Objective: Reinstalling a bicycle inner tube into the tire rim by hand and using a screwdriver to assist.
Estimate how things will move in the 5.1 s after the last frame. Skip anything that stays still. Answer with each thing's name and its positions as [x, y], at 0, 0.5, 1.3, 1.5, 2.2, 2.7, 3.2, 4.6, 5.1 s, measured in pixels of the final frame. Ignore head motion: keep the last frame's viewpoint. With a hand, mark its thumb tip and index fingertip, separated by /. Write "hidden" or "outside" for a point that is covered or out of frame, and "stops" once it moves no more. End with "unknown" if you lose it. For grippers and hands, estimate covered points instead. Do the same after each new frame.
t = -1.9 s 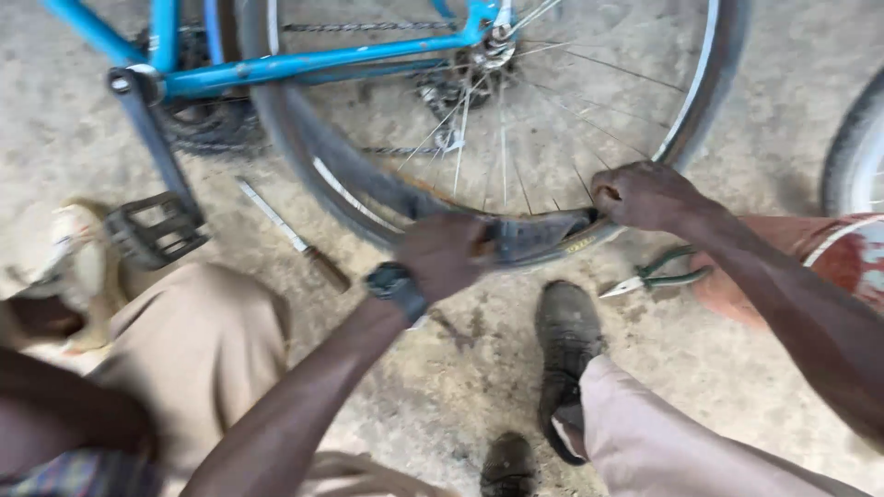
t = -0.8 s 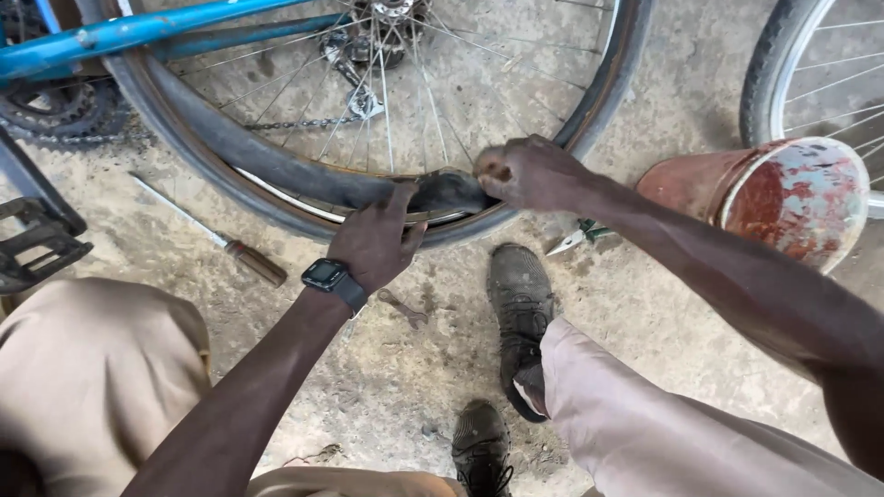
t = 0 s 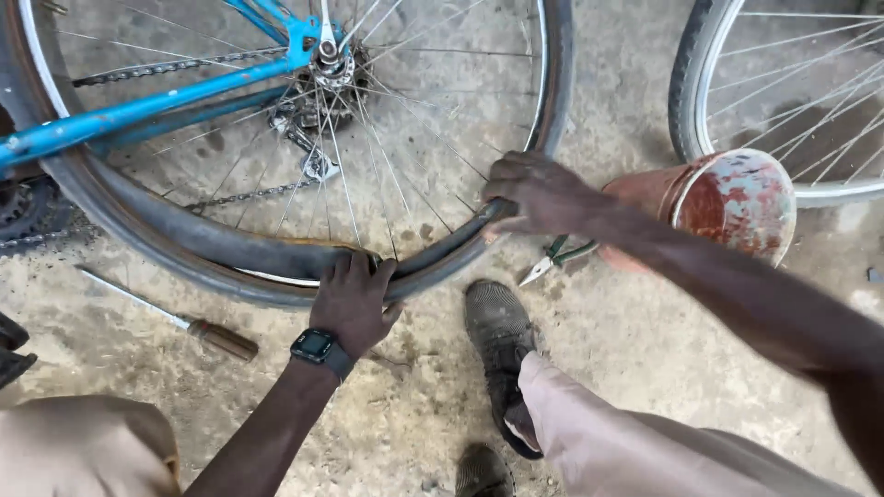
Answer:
black inner tube: [262, 253] [253, 245] [238, 252] [252, 252] [244, 245] [202, 234] hidden hidden hidden
left hand: [401, 299]/[393, 256] [385, 296]/[400, 266] [401, 294]/[403, 238] [379, 284]/[375, 263] [314, 296]/[323, 227] [319, 287]/[324, 257] [356, 305]/[349, 269] [348, 309]/[333, 262] [349, 306]/[326, 272]
right hand: [486, 230]/[483, 197] [526, 204]/[511, 184] [480, 195]/[458, 192] [404, 273]/[398, 264] [409, 279]/[415, 266] [373, 259]/[371, 256] [382, 272]/[384, 259] [500, 246]/[487, 210] [486, 263]/[463, 231]

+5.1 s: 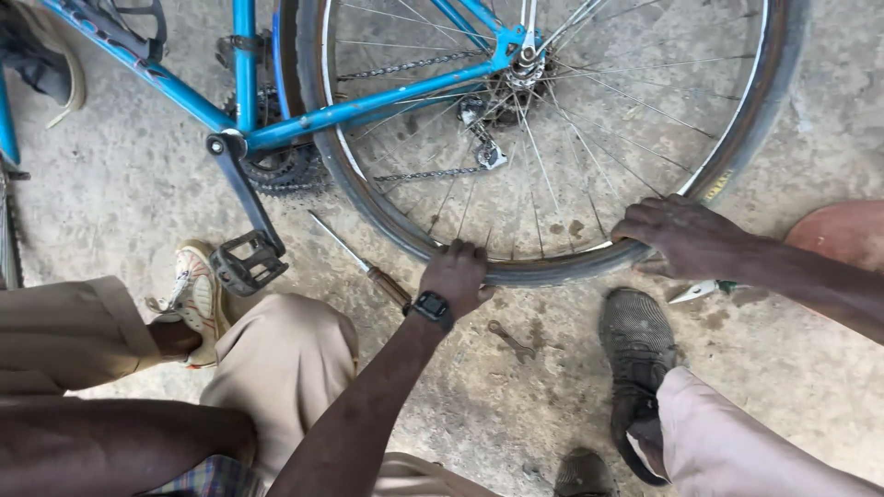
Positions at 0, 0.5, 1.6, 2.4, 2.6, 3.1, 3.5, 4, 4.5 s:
left hand: [490, 288]/[476, 254] [429, 262]/[433, 244] [445, 285]/[434, 257] [467, 269]/[465, 272] [467, 267]/[466, 271] [471, 264]/[463, 264] [623, 263]/[619, 233] [644, 252]/[651, 210] [644, 251]/[646, 215]
right hand: [631, 274]/[612, 238] [626, 275]/[615, 238] [623, 270]/[621, 228] [570, 277]/[562, 255] [542, 280]/[543, 263] [606, 232]/[614, 217] [711, 199]/[696, 160] [679, 184]/[663, 136] [735, 71]/[747, 89]

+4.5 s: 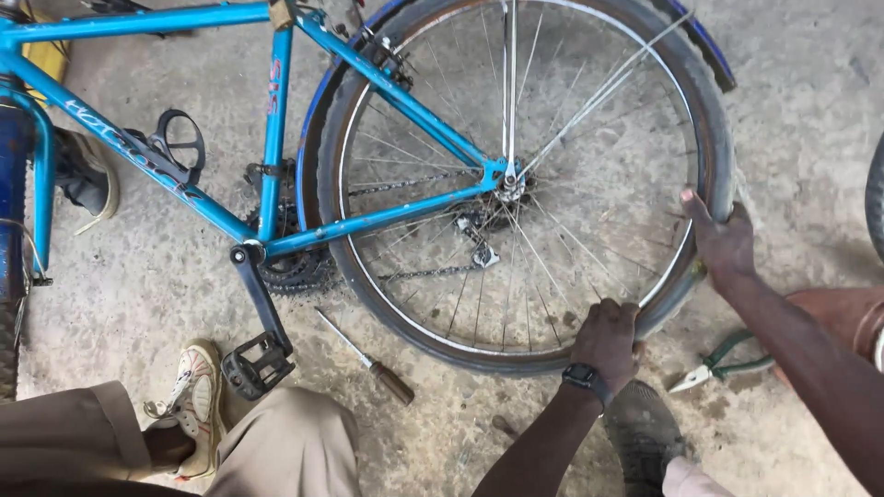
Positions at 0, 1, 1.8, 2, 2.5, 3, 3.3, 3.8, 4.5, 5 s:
bicycle rear wheel with grey tire: [511, 186] [493, 190] [498, 189] [501, 186] [506, 184] [512, 189] [505, 189] [501, 185] [498, 187] [494, 184]
left hand: [636, 344]/[633, 310] [339, 299]/[342, 300] [348, 298]/[374, 301] [360, 309]/[386, 313] [388, 324]/[392, 322] [407, 333]/[407, 336] [410, 343]/[412, 344] [378, 323]/[404, 319] [360, 297]/[386, 301] [331, 266]/[360, 277]
right hand: [685, 192]/[700, 203] [672, 138]/[682, 141] [415, 333]/[426, 323] [406, 327]/[436, 329] [429, 331]/[454, 332] [458, 328]/[477, 330] [449, 341]/[474, 336] [444, 364]/[466, 350] [444, 358]/[466, 343] [446, 357]/[467, 343]

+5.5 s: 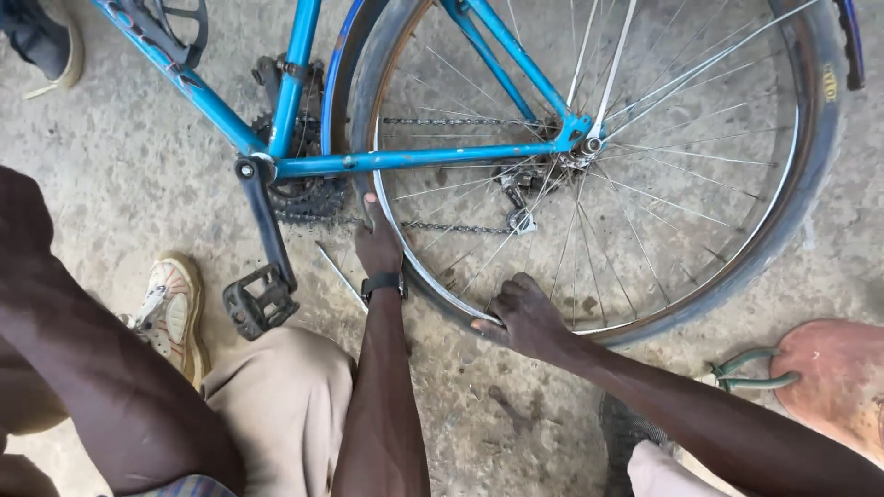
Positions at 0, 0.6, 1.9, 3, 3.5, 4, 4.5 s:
bicycle rear wheel with grey tire: [583, 149] [589, 146] [589, 153] [564, 190] [586, 154] stops
left hand: [372, 189]/[381, 212] [382, 165]/[395, 187] [486, 321]/[497, 314] [510, 329]/[533, 331] [460, 304]/[438, 311] [396, 240]/[414, 253] [424, 277]/[430, 281]
right hand: [480, 323]/[505, 311] [481, 320]/[504, 311] [581, 348]/[573, 327] [559, 350]/[574, 334] [564, 343]/[577, 323] [668, 304]/[667, 291] [479, 324]/[476, 306]

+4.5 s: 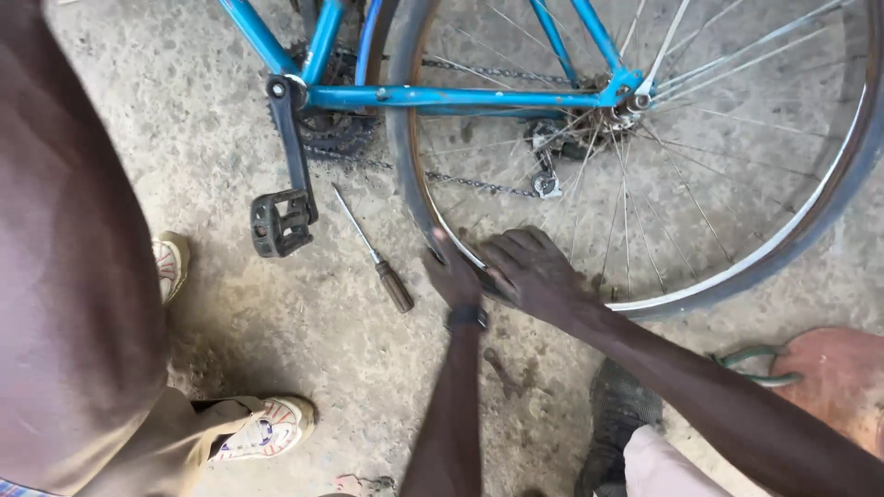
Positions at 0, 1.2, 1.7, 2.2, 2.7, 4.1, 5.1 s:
left hand: [434, 226]/[438, 235] [408, 220]/[455, 230] [399, 161]/[418, 188] [428, 216]/[440, 224] [401, 169]/[417, 186] [503, 280]/[513, 282] [453, 225]/[411, 215]
right hand: [486, 277]/[485, 258] [556, 320]/[553, 294] [502, 275]/[500, 262] [469, 240]/[466, 225] [480, 263]/[486, 251] [482, 250]/[479, 233] [457, 263]/[452, 233]

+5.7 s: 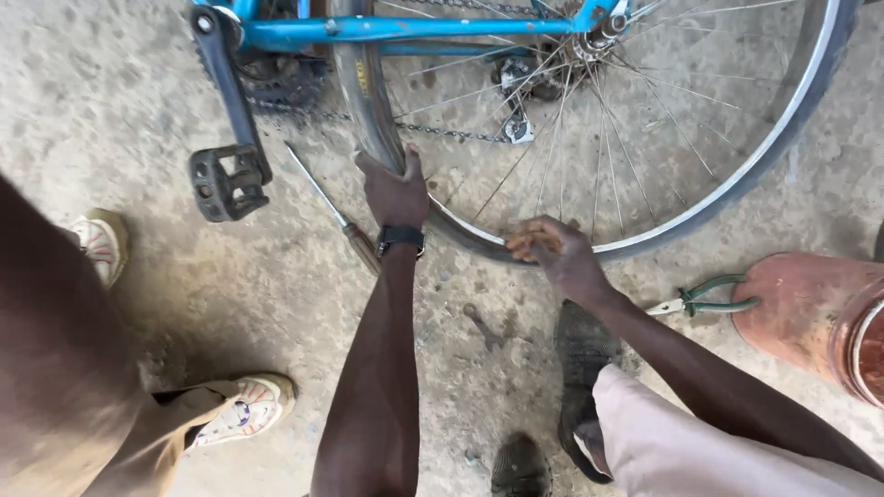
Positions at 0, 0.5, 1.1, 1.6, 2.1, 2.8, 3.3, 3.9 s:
left hand: [411, 152]/[371, 157] [382, 149]/[403, 160] [379, 159]/[416, 169] [372, 146]/[361, 150] [394, 134]/[363, 142] [391, 147]/[385, 150] [393, 149]/[388, 157] [388, 124]/[350, 134]
right hand: [524, 249]/[515, 234] [480, 243]/[484, 223] [460, 245]/[475, 231] [448, 234]/[468, 233] [424, 166]/[411, 136] [435, 197]/[419, 183] [425, 201]/[403, 183] [431, 189]/[420, 168]

